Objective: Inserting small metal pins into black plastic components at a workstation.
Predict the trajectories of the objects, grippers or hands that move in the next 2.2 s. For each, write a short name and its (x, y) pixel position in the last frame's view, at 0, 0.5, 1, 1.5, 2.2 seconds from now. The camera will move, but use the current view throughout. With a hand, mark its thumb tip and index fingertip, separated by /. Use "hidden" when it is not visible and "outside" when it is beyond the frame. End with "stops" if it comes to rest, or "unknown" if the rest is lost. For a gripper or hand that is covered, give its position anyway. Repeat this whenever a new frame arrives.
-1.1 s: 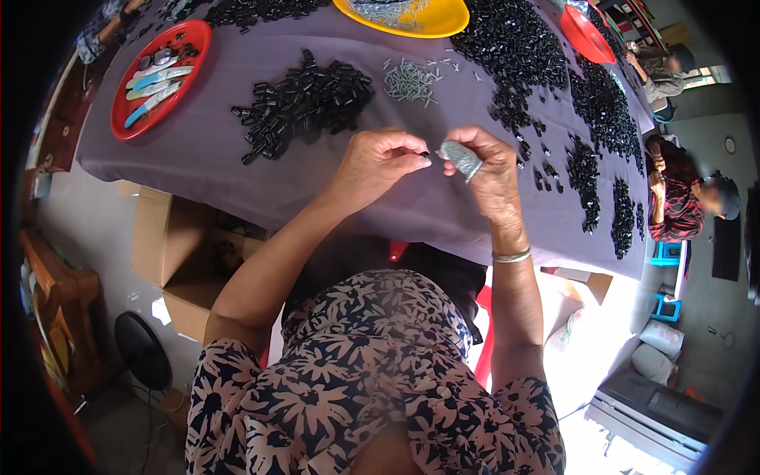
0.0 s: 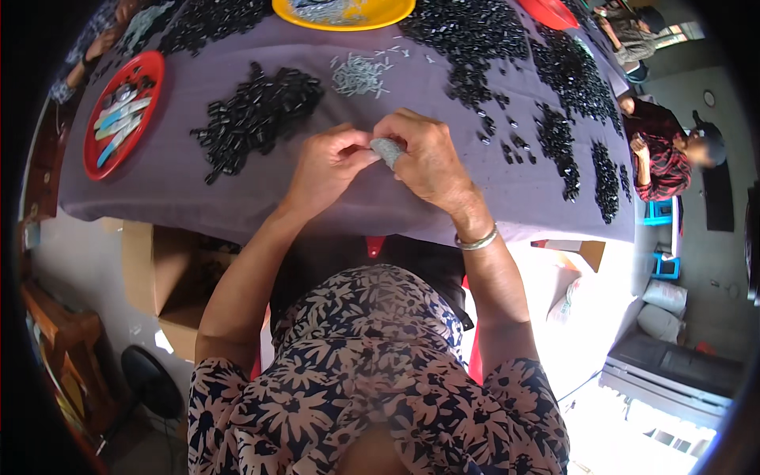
right hand: (384, 145)/(378, 138) (479, 147)/(475, 135) (498, 148)/(485, 133) (391, 150)/(390, 140) (385, 154)/(382, 143)

